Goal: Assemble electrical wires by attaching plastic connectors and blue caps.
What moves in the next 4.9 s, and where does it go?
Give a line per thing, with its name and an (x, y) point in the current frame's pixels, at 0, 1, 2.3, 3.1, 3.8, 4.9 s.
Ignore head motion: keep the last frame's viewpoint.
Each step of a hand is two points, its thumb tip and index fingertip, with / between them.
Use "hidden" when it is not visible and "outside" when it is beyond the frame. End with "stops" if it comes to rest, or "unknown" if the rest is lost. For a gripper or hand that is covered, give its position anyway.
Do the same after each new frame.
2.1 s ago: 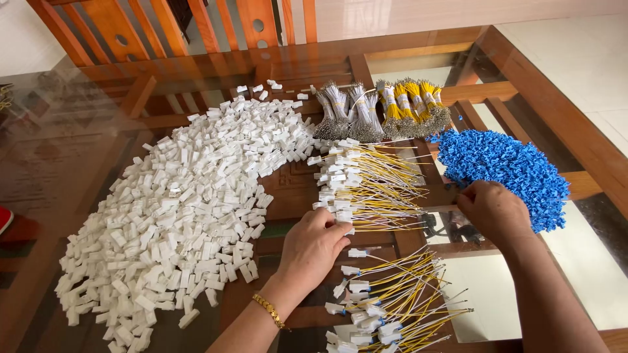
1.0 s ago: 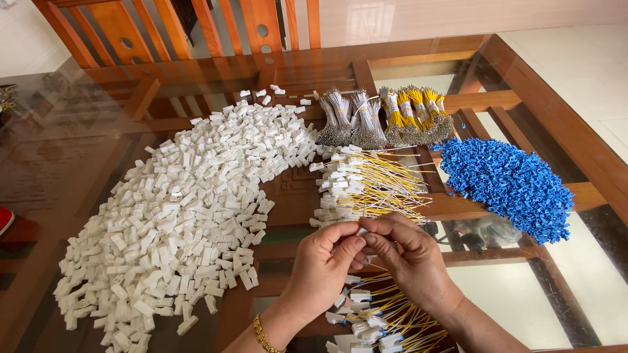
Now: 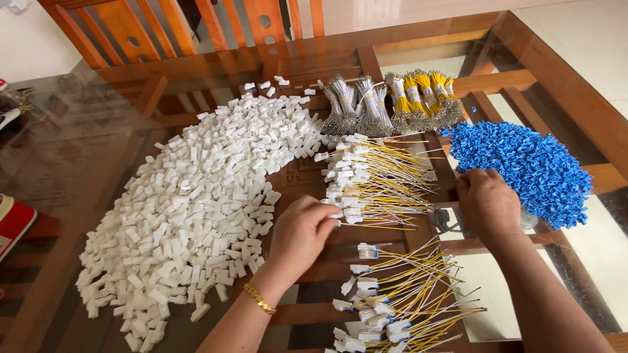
wire pair with white connector: (368, 219) (371, 195) (399, 246) (399, 246) hidden hidden
wire pair with white connector: hidden hidden (388, 220) (379, 202) (383, 179) (380, 222)
small blue cap: (461, 175) (382, 218) (380, 248) hidden hidden hidden
small blue cap: hidden hidden (473, 174) (470, 176) (381, 205) (365, 214)
left hand: (334, 219)/(336, 214) (358, 225)/(364, 225) (356, 227)/(360, 217) (336, 202)/(357, 199) (350, 216)/(362, 203) (361, 225)/(366, 219)
right hand: (461, 179)/(468, 187) (390, 225)/(383, 214) (481, 181)/(476, 176) (469, 183)/(479, 186) (390, 211)/(383, 207) (366, 232)/(360, 211)

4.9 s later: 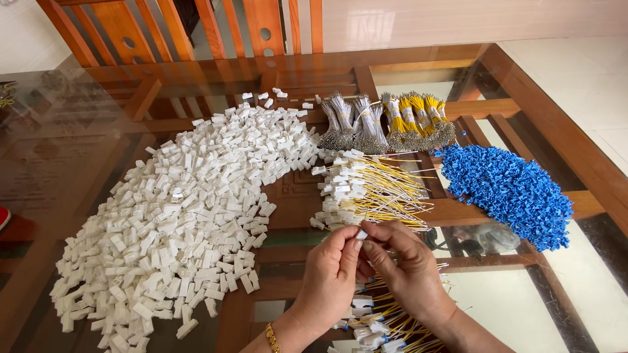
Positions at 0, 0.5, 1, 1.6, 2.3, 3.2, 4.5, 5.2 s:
wire pair with white connector: (380, 240) (373, 228) (396, 302) hidden hidden hidden hidden hidden
wire pair with white connector: hidden hidden (360, 238) (367, 239) (394, 217) (384, 241) hidden hidden
wire pair with white connector: hidden hidden hidden hidden hidden hidden (374, 205) (390, 225)
small blue cap: (365, 231) (350, 217) (377, 300) hidden hidden hidden hidden hidden
small blue cap: hidden hidden hidden (417, 209) (375, 234) (364, 235) hidden hidden
small blue cap: hidden hidden hidden hidden hidden hidden (390, 233) (377, 240)
left hand: (362, 243)/(367, 236) (344, 225)/(356, 216) (373, 313)/(380, 286) (350, 255)/(339, 237) (372, 253)/(375, 236) (361, 248)/(365, 231) (353, 235)/(359, 227) (372, 255)/(376, 244)
right hand: (365, 250)/(359, 228) (398, 237)/(391, 228) (405, 238)/(404, 235) (421, 216)/(416, 207) (381, 242)/(374, 231) (397, 236)/(381, 220) (395, 244)/(391, 230) (383, 244)/(385, 236)

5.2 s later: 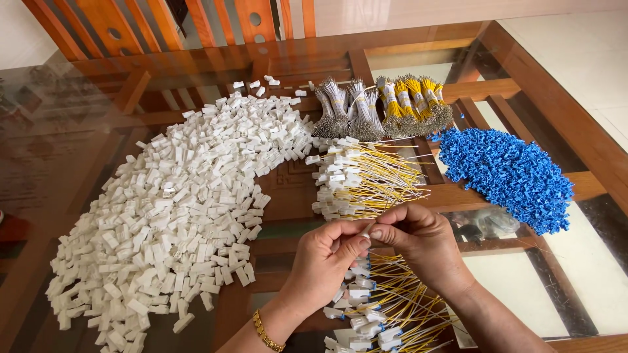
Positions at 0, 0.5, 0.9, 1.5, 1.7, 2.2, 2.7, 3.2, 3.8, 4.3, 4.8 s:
wire pair with white connector: (385, 214) (380, 231) (393, 264) hidden hidden hidden hidden hidden hidden hidden hidden
wire pair with white connector: hidden hidden hidden (368, 216) (371, 224) (382, 210) (378, 215) (379, 237) (385, 255) stops
wire pair with white connector: hidden hidden hidden hidden hidden hidden hidden hidden (364, 212) (366, 208) (376, 186)
small blue cap: (372, 229) (360, 222) (369, 260) hidden hidden hidden hidden hidden hidden hidden hidden
small blue cap: hidden hidden hidden (463, 178) (425, 188) (379, 228) (367, 230) (358, 228) (369, 256) hidden hidden
small blue cap: hidden hidden hidden hidden hidden hidden hidden hidden hidden (460, 181) (439, 178)
left hand: (366, 244)/(370, 233) (358, 235)/(358, 223) (364, 266)/(367, 256) (343, 233)/(346, 216) (343, 232)/(340, 231) (358, 239)/(369, 232) (366, 251)/(369, 235) (358, 243)/(364, 226) (326, 219)/(330, 208) (336, 214)/(334, 202) (345, 198)/(348, 188)
right hand: (378, 232)/(380, 225) (366, 237)/(360, 227) (465, 191)/(465, 186) (466, 183)/(475, 188) (430, 199)/(422, 188) (388, 235)/(380, 228) (376, 235)/(370, 230) (364, 245)/(352, 226) (455, 185)/(466, 188) (466, 184)/(469, 188) (444, 186)/(437, 180)

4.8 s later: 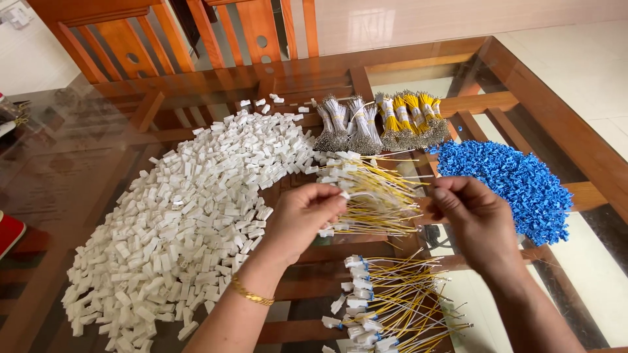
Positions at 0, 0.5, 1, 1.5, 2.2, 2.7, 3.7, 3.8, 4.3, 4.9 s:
wire pair with white connector: (373, 195) (392, 200) (394, 209) (384, 223) (385, 210) (386, 251) hidden hidden hidden hidden
wire pair with white connector: hidden hidden hidden hidden hidden (357, 215) (358, 206) (354, 197) (383, 175) (395, 192)
small blue cap: (434, 187) (383, 227) (379, 229) (372, 226) (363, 228) (367, 260) hidden hidden hidden hidden
small blue cap: hidden hidden hidden hidden hidden (472, 195) (422, 194) (419, 196) (403, 211) (382, 211)
left hand: (343, 206)/(346, 196) (367, 238)/(368, 222) (380, 249)/(376, 238) (371, 243)/(372, 230) (361, 238)/(366, 226) (329, 223)/(333, 212) (326, 209)/(324, 204) (322, 200)/(323, 193) (353, 204)/(356, 202) (378, 225)/(381, 210)
right hand: (437, 195)/(431, 189) (390, 232)/(386, 228) (384, 236)/(386, 228) (380, 239)/(375, 228) (409, 214)/(399, 201) (469, 203)/(477, 201) (426, 202)/(424, 196) (423, 204)/(420, 197) (409, 217)/(406, 208) (386, 229)/(377, 209)

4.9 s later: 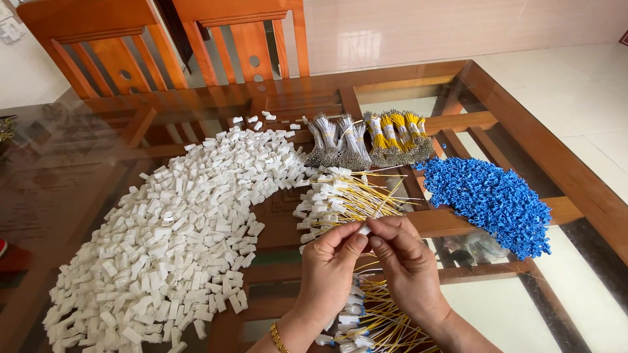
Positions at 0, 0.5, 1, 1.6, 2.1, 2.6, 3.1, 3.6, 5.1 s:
wire pair with white connector: (382, 207) (386, 254) (373, 271) hidden hidden hidden hidden hidden hidden
wire pair with white connector: hidden hidden (345, 250) (337, 244) (337, 197) (363, 205) (365, 206) (362, 211) (373, 273)
small blue cap: (368, 227) (361, 258) hidden hidden hidden hidden hidden hidden hidden
small blue cap: hidden hidden (432, 200) (401, 194) (358, 233) (352, 231) (355, 226) (351, 230) (358, 277)
left hand: (365, 240)/(368, 225) (357, 261)/(357, 258) (314, 264)/(312, 249) (301, 252)/(301, 244) (317, 230)/(321, 209) (343, 239)/(344, 228) (349, 244)/(348, 228) (350, 244)/(348, 230) (296, 224)/(298, 218)
right hand: (373, 243)/(363, 224) (440, 210)/(444, 200) (431, 205)/(440, 207) (405, 200)/(399, 196) (365, 229)/(351, 226) (356, 238)/(349, 230) (360, 233)/(352, 222) (355, 241)/(350, 228) (455, 188)/(460, 189)

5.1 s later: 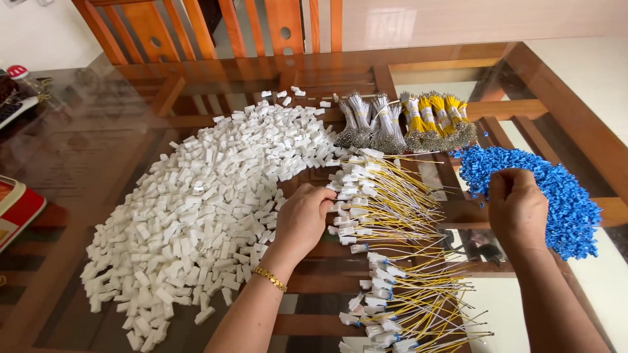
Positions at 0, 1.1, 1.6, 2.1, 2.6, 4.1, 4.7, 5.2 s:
wire pair with white connector: (365, 205) (410, 193) (404, 190) (403, 221) (427, 277) (407, 256) stops
wire pair with white connector: hidden hidden hidden hidden hidden (390, 182) (374, 160) (372, 162)
small blue cap: (496, 176) (388, 215) (379, 208) (380, 206) (407, 274) hidden hidden hidden
left hand: (328, 202)/(330, 197) (388, 234)/(384, 230) (383, 225)/(387, 212) (382, 220)/(385, 206) (394, 301)/(393, 275) (364, 181)/(361, 176) (340, 182)/(342, 172) (334, 183)/(346, 171)
right hand: (498, 180)/(503, 181) (391, 221)/(388, 216) (393, 235)/(379, 209) (388, 229)/(378, 204) (482, 204)/(479, 197) (476, 207)/(478, 199) (490, 199)/(492, 194) (487, 210)/(492, 212)

